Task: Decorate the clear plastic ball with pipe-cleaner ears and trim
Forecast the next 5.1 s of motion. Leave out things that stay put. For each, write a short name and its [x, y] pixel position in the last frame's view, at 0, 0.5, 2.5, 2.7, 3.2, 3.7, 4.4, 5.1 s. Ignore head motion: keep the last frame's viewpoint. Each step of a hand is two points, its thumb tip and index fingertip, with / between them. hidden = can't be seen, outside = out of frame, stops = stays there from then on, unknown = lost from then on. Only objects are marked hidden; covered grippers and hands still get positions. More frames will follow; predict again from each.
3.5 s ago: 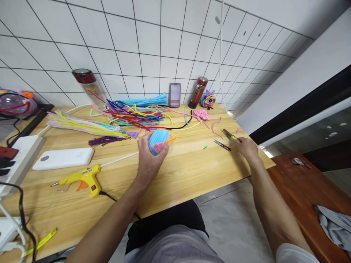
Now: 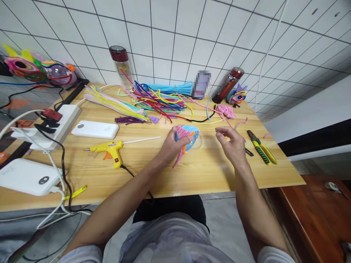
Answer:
clear plastic ball with blue and pink pipe cleaners: [188, 137] [186, 140] hidden hidden [161, 122] [167, 121] [170, 124] [170, 125]
yellow hot glue gun: [110, 149] [110, 149] [111, 149] [124, 137] [229, 143] [206, 130] [204, 136] [203, 137]
left hand: [191, 137]/[186, 130] [181, 125]/[191, 131] unknown
right hand: [218, 134]/[215, 132] [203, 136]/[200, 135] [118, 155]/[126, 152] [137, 148]/[141, 149] [215, 155]/[211, 146] [203, 140]/[196, 137] [199, 147]/[191, 147] [197, 148]/[191, 148]

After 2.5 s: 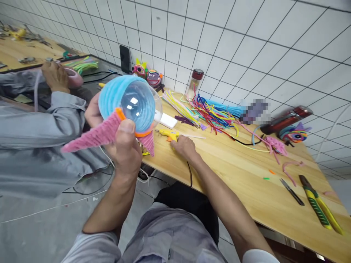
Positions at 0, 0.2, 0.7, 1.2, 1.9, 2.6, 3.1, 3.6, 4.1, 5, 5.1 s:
clear plastic ball with blue and pink pipe cleaners: [129, 108] [140, 105] [227, 129] [225, 131] stops
yellow hot glue gun: [171, 135] [187, 131] [290, 165] [262, 150] [253, 156] [250, 157] [251, 157] [251, 158] [250, 159] [250, 153] [247, 154]
left hand: [133, 124]/[131, 97] [143, 122]/[121, 95] [230, 139]/[227, 117] [226, 140]/[223, 122] stops
right hand: [173, 141]/[176, 142] [190, 142]/[191, 144] [270, 173]/[264, 165] [256, 158]/[246, 153] [246, 163]/[235, 160] [244, 163]/[234, 162] [245, 163]/[235, 163] [245, 163]/[236, 164] [244, 164]/[236, 163] [249, 151]/[243, 154] [245, 155]/[242, 161]

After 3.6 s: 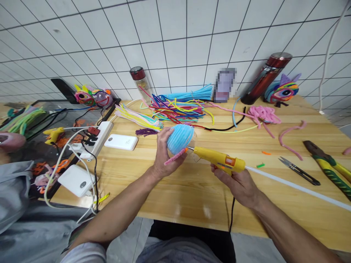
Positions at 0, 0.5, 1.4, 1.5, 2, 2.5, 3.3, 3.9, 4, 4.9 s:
clear plastic ball with blue and pink pipe cleaners: [180, 140] [180, 140] [178, 138] [177, 138] [183, 143] [184, 143] stops
yellow hot glue gun: [221, 159] [221, 159] [226, 144] [225, 146] [223, 151] stops
left hand: [186, 152]/[173, 130] [186, 152]/[173, 130] [184, 149]/[171, 128] [184, 149]/[170, 129] [189, 152]/[176, 132] [191, 154]/[177, 133] [192, 156]/[178, 134] [193, 157]/[180, 134] [193, 157]/[180, 134] [190, 155]/[179, 134]
right hand: [214, 170]/[209, 170] [215, 170]/[209, 169] [224, 143]/[220, 149] [222, 148]/[223, 156] [194, 152]/[199, 144] [188, 151]/[198, 136] [190, 152]/[198, 136] [191, 153]/[202, 135] [191, 153]/[201, 135] [198, 148]/[209, 134]

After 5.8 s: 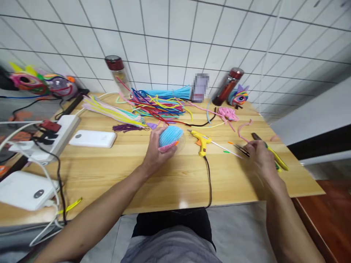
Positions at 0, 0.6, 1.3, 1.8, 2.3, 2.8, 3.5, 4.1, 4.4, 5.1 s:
small black thread snips: [241, 150] [237, 150] [184, 132] [180, 140] [184, 140] stops
right hand: [245, 143]/[244, 143] [243, 153]/[240, 153] [189, 141]/[186, 141] [184, 146]/[185, 152] [182, 147]/[185, 152] [183, 146]/[187, 152] [183, 147]/[188, 154] [182, 146]/[188, 155] [181, 145]/[187, 156] [183, 143]/[186, 156]

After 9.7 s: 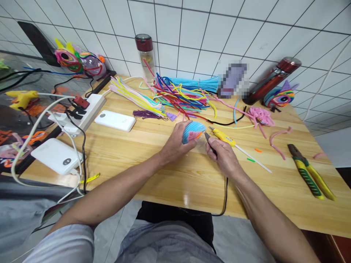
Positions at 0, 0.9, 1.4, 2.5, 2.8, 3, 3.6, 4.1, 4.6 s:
left hand: [197, 140]/[194, 121] [198, 141]/[194, 122] [198, 141]/[194, 122] [193, 145]/[195, 121] [190, 143]/[196, 121] [190, 143]/[197, 121] [192, 145]/[197, 120] [194, 144]/[198, 122] [196, 144]/[196, 121]

